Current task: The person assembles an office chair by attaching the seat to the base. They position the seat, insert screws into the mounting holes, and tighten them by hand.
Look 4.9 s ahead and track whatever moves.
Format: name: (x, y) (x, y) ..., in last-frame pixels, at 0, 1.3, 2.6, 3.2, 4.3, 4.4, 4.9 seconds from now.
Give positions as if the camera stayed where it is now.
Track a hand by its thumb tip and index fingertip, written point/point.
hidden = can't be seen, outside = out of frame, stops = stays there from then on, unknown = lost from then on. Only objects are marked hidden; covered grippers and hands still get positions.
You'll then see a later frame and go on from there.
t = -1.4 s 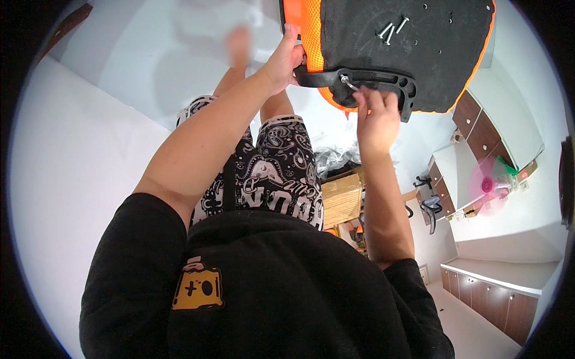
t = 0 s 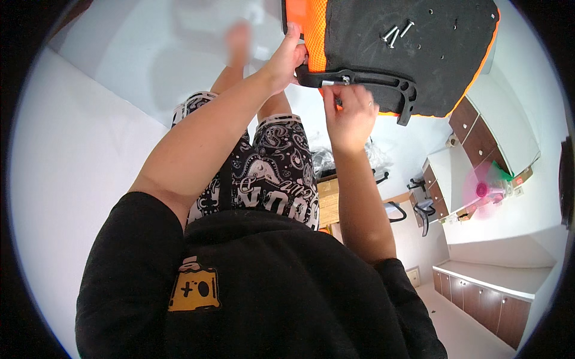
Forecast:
silver hex key: (334, 83) (335, 76) (347, 86) (350, 85) (404, 66) (419, 36) (336, 85)
silver screw: (346, 80) (346, 76) (348, 79) (346, 79) (281, 63) stops
silver screw: (407, 30) (407, 30) (407, 30) (407, 30) (407, 30) (407, 30) (340, 116)
black plastic armrest: (377, 79) (380, 76) (380, 79) (380, 79) (368, 83) (362, 80) (390, 72)
left hand: (290, 20)/(330, 46) (291, 22)/(324, 41) (289, 22)/(323, 43) (291, 22)/(324, 43) (308, 52)/(309, 52) (294, 50)/(293, 47) (296, 105)/(299, 87)
right hand: (330, 89)/(337, 93) (338, 79)/(354, 76) (348, 96)/(350, 95) (356, 89)/(360, 83) (387, 71)/(388, 60) (393, 38)/(400, 34) (320, 90)/(322, 89)

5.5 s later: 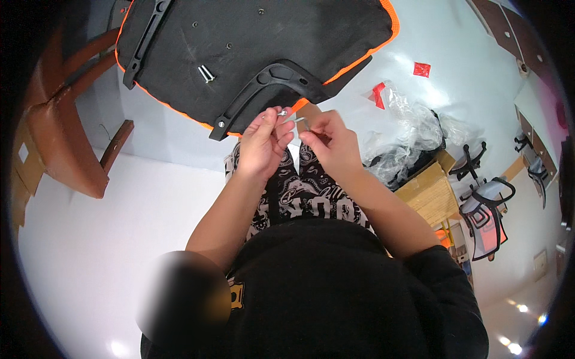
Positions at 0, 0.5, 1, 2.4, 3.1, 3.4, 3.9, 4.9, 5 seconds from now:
silver hex key: (300, 121) (312, 123) (316, 120) (335, 64) (307, 80) (301, 92) (304, 98) (311, 91) (309, 92)
silver screw: (281, 114) (302, 118) (309, 118) (326, 50) (296, 75) (289, 88) (293, 95) (305, 84) (303, 86)
black plastic armrest: (268, 76) (268, 76) (268, 76) (262, 82) (247, 99) (248, 97) (248, 97) (246, 94) (245, 93)
left hand: (267, 109)/(278, 111) (285, 109)/(298, 115) (298, 104)/(317, 113) (334, 82)/(314, 86) (307, 93)/(274, 109) (302, 94)/(279, 105) (302, 93)/(277, 111) (302, 90)/(281, 105) (303, 91)/(283, 105)
right hand: (306, 133)/(312, 118) (312, 134)/(318, 128) (321, 130)/(324, 122) (336, 72)/(333, 57) (311, 84)/(302, 74) (304, 95)/(295, 86) (309, 101)/(299, 95) (314, 94)/(307, 87) (312, 96)/(305, 88)

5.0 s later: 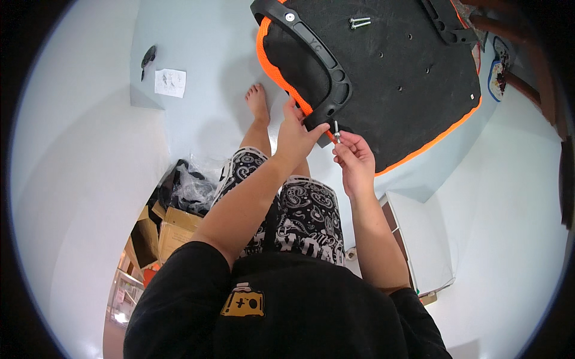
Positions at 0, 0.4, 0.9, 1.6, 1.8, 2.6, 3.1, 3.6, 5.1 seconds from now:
silver hex key: (339, 141) (342, 138) (330, 144) (340, 143) (343, 152) (338, 127) (341, 113) (354, 128) (343, 135)
silver screw: (337, 129) (341, 127) (327, 134) (337, 130) (339, 124) (336, 110) (338, 108) (351, 120) (340, 117)
black plastic armrest: (330, 65) (332, 70) (337, 78) (340, 84) (341, 82) (344, 78) (345, 75) (342, 83) (345, 87)
left hand: (326, 126)/(296, 98) (327, 123)/(299, 96) (326, 124)/(296, 94) (328, 116)/(309, 92) (323, 109)/(318, 98) (327, 113)/(317, 98) (318, 104)/(323, 100) (314, 105)/(327, 103) (314, 103)/(328, 102)
right hand: (338, 146)/(340, 135) (342, 142)/(345, 132) (330, 149)/(331, 138) (340, 142)/(341, 133) (342, 135)/(342, 126) (338, 115)/(338, 111) (342, 115)/(343, 108) (352, 132)/(353, 120) (343, 127)/(344, 116)

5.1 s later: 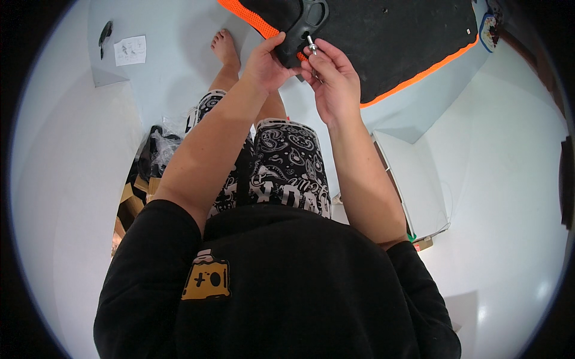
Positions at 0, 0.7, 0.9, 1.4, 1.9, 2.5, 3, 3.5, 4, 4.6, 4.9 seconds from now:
silver hex key: (317, 65) (312, 53) (310, 48) (311, 55) (310, 52) (346, 51) (349, 55) (334, 59) (353, 42) (354, 56) (348, 59)
silver screw: (311, 44) (310, 41) (309, 42) (318, 42) (328, 45) (340, 49) (346, 51) (347, 53) hidden hidden hidden
black plastic armrest: (314, 11) (316, 1) (314, 0) outside (327, 1) (340, 4) (347, 5) (351, 6) (351, 6) (353, 4) (355, 3)
left hand: (280, 34)/(297, 32) (285, 38)/(300, 35) (286, 38)/(301, 35) (290, 41)/(302, 40) (298, 64)/(296, 48) (317, 73)/(308, 51) (324, 71)/(313, 52) (307, 49)/(308, 51) (312, 61)/(303, 49) (347, 57)/(347, 51) (339, 55)/(351, 48)
right hand: (316, 54)/(317, 44) (312, 49)/(314, 43) (309, 50)/(319, 45) (316, 46)/(319, 43) (325, 46)/(324, 49) (354, 46)/(354, 42) (352, 62)/(355, 64) (334, 64)/(342, 58) (348, 46)/(356, 41) (361, 57)/(362, 58) (349, 64)/(354, 58)

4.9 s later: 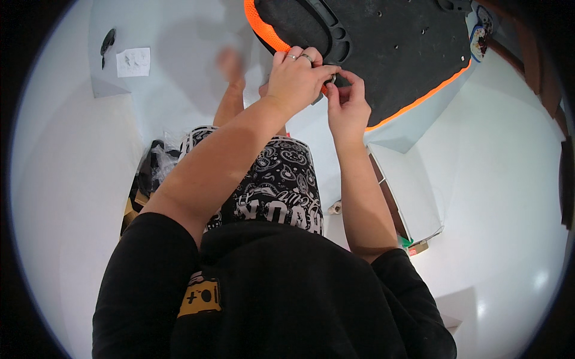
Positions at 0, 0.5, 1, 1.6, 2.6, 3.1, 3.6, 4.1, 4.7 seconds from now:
silver hex key: (332, 80) (324, 64) (341, 80) hidden (347, 77) (348, 77) (346, 79) (340, 82) (335, 85)
left hand: (323, 77)/(334, 69) (267, 81)/(273, 70) (302, 81)/(293, 72) (291, 80)/(289, 75) (281, 84)/(281, 80) (282, 80)/(283, 75) (279, 79)/(280, 74) (275, 79)/(276, 75) (279, 78)/(281, 74)
right hand: (332, 85)/(337, 79) (326, 67)/(338, 62) (347, 81)/(349, 77) (322, 59)/(334, 59) (357, 70)/(359, 72) (355, 55)/(363, 52) (351, 68)/(380, 47) (344, 78)/(381, 49) (336, 71)/(378, 41)

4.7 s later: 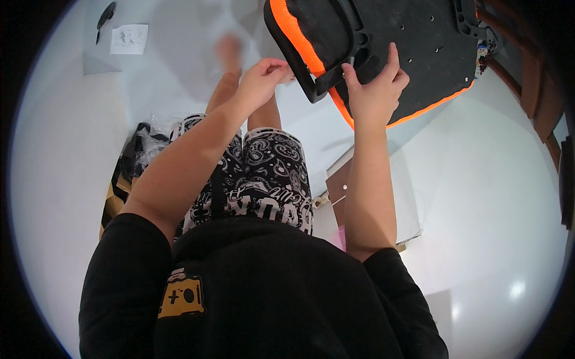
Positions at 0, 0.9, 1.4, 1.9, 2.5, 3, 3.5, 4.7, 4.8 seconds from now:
silver hex key: (342, 84) (334, 87) (345, 82) (355, 77) (409, 86) (412, 113) (416, 126) (449, 116) (448, 116)
silver screw: hidden (397, 6) (397, 6) (397, 6) (397, 6) (390, 81) (407, 97) (429, 91) (428, 91)
black plastic armrest: (358, 31) (362, 36) (366, 40) (251, 94) stops
left hand: (284, 69)/(285, 64) (315, 51)/(324, 66) (313, 51)/(320, 64) (262, 47)/(262, 46) (414, 30)/(426, 24) (410, 87)/(419, 87) (428, 117)/(421, 120) (459, 98)/(453, 82) (463, 96)/(460, 78)
right hand: (347, 70)/(395, 47) (339, 78)/(347, 82) (352, 77)/(353, 79) (358, 83)/(369, 83) (409, 89)/(415, 80) (411, 115)/(410, 116) (411, 129)/(412, 131) (454, 115)/(446, 117) (452, 115)/(444, 117)

